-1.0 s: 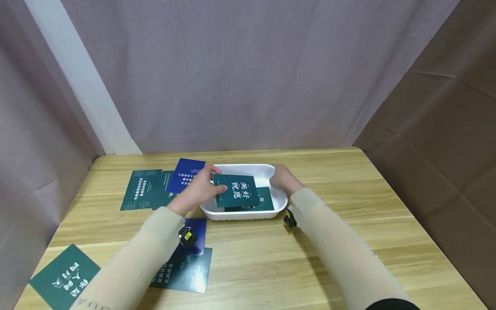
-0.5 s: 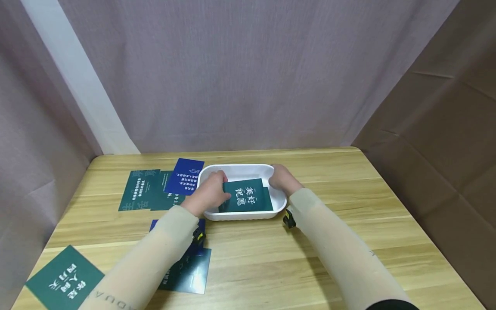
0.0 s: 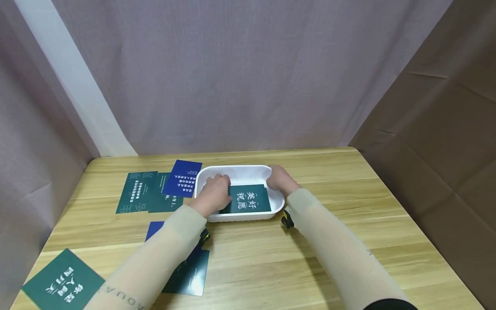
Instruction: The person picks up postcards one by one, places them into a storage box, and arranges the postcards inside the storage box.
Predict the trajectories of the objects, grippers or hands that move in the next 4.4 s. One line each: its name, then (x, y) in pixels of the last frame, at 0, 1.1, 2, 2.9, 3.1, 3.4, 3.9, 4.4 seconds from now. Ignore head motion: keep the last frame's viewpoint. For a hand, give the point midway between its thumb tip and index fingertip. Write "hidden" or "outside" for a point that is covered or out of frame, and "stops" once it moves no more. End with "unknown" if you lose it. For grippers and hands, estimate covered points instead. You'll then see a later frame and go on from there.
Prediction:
left hand: (239, 191) (240, 195) (231, 196) (192, 239) (188, 238) (186, 236) stops

